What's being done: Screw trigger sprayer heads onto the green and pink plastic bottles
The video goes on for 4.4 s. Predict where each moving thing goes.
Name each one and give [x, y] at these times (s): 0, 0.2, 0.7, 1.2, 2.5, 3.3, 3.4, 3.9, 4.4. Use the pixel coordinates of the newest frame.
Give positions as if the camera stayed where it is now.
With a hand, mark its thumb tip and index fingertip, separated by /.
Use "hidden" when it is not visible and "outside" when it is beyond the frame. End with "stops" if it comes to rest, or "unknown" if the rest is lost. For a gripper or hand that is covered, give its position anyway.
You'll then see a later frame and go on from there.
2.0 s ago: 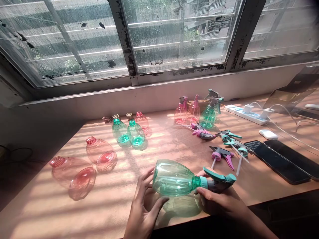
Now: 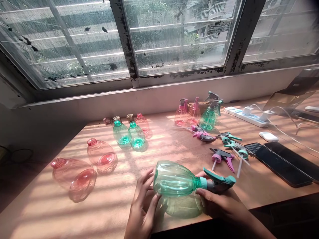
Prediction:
teal and grey sprayer head: [218, 183] [217, 187] [218, 182] [218, 184] [218, 188] [218, 180] [218, 183] [217, 187] [217, 190]
left hand: [159, 192]/[159, 177] [160, 193]/[160, 176] [163, 194]/[161, 176] [164, 195]/[160, 177] [158, 190]/[159, 181] [163, 195]/[160, 179] stops
right hand: [198, 188]/[198, 185] [195, 190]/[195, 186] [197, 188]/[195, 184] [197, 190]/[195, 182] [196, 192]/[193, 186] [198, 187]/[195, 182] [197, 189]/[193, 184] [195, 192]/[194, 187] [195, 194]/[193, 189]

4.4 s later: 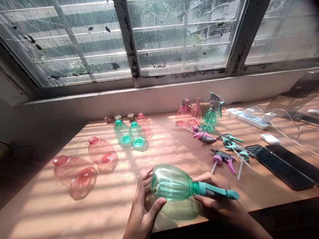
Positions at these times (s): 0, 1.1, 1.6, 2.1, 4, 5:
teal and grey sprayer head: [217, 191] [216, 190] [215, 191] [217, 187] [218, 186] [220, 182]
right hand: [195, 195]/[194, 189] [195, 194]/[194, 189] [194, 195]/[192, 188] [196, 191]/[194, 184] [197, 192]/[194, 187] [199, 189]/[196, 183]

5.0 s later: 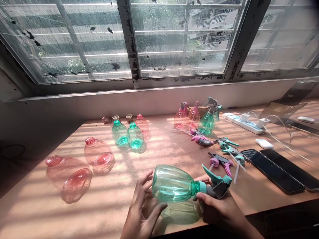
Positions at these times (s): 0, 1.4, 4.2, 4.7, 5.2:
green plastic bottle: [173, 184] [173, 184] [219, 121] stops
teal and grey sprayer head: [217, 186] [215, 188] [223, 106] stops
left hand: [161, 200]/[158, 181] [159, 197]/[159, 183] [166, 211]/[174, 202] unknown
right hand: [196, 193]/[193, 186] [195, 195]/[194, 193] [218, 113]/[221, 115] [230, 120]/[242, 124] [198, 189]/[201, 166]

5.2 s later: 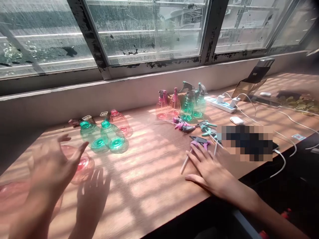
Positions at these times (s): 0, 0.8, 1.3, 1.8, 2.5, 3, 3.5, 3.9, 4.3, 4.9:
pink plastic bottle: [80, 165] [124, 179] [133, 176] [142, 172] [147, 175] [160, 181] [162, 182] [164, 175] [166, 175] [167, 178]
pink and grey sprayer head: [199, 142] [199, 142] [183, 153] [195, 148] [195, 147] [196, 178] [197, 190] [198, 188] [200, 185] [201, 188]
left hand: [89, 139]/[69, 136] [136, 176]/[113, 161] unknown
right hand: [184, 177]/[185, 154] [186, 166]/[181, 154] [186, 172]/[181, 152] [195, 151]/[192, 141] [194, 162]/[194, 140] [190, 175]/[185, 170] [189, 182]/[183, 176] [190, 172]/[188, 179] [192, 169]/[191, 177] [195, 172]/[188, 174]

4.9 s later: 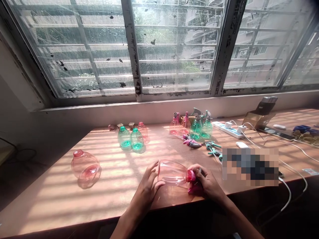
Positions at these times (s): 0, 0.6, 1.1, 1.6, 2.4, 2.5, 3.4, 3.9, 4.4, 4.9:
pink plastic bottle: [173, 173] [167, 181] [167, 185] [152, 149] [157, 128] [158, 125] stops
pink and grey sprayer head: [196, 179] [194, 188] [195, 194] [176, 136] [163, 117] stops
green plastic bottle: [137, 140] [137, 140] [137, 140] [137, 140] [137, 140] [137, 140] [155, 163] [168, 179] [158, 163] [154, 156]
teal and grey sprayer head: [212, 146] [212, 146] [212, 146] hidden hidden hidden [212, 150] [221, 128] [188, 139] [193, 142]
left hand: [160, 180]/[163, 174] [160, 185]/[157, 163] [169, 200]/[160, 171] [167, 189]/[160, 165] [147, 137]/[144, 128] [145, 132]/[142, 124] unknown
right hand: [193, 167]/[189, 172] [188, 188]/[185, 185] [187, 171]/[185, 187] [178, 131]/[176, 131] [164, 118]/[164, 113] [166, 118]/[165, 113] [201, 142]/[202, 139] [223, 136]/[228, 124] [186, 147]/[187, 131] [189, 147]/[182, 144]

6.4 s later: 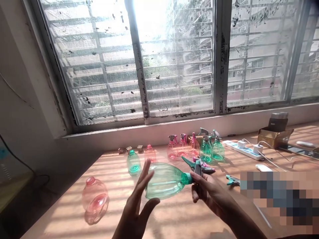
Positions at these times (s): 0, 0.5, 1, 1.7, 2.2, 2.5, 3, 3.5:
green plastic bottle: [165, 181] [161, 197] [160, 191] [174, 158] stops
teal and grey sprayer head: [195, 173] [189, 212] [185, 180] [171, 142] stops
pink plastic bottle: [95, 198] [95, 198] [95, 198] [95, 198] [95, 198] [106, 194] [164, 189] [172, 191]
pink and grey sprayer head: [206, 169] [206, 169] [206, 169] [206, 169] [206, 169] [209, 179] [217, 174] [199, 182]
left hand: [155, 196]/[151, 172] [143, 171]/[156, 174] [147, 179]/[150, 176] [137, 153]/[133, 151] [121, 169]/[108, 163] [111, 179]/[101, 174] [165, 202]/[161, 177] [169, 203]/[163, 175]
right hand: [190, 173]/[190, 180] [186, 205]/[180, 199] [181, 178]/[174, 178] [169, 145]/[170, 142] [202, 169]/[201, 169] [205, 176]/[205, 177] [219, 174]/[215, 157] [201, 174]/[197, 163]

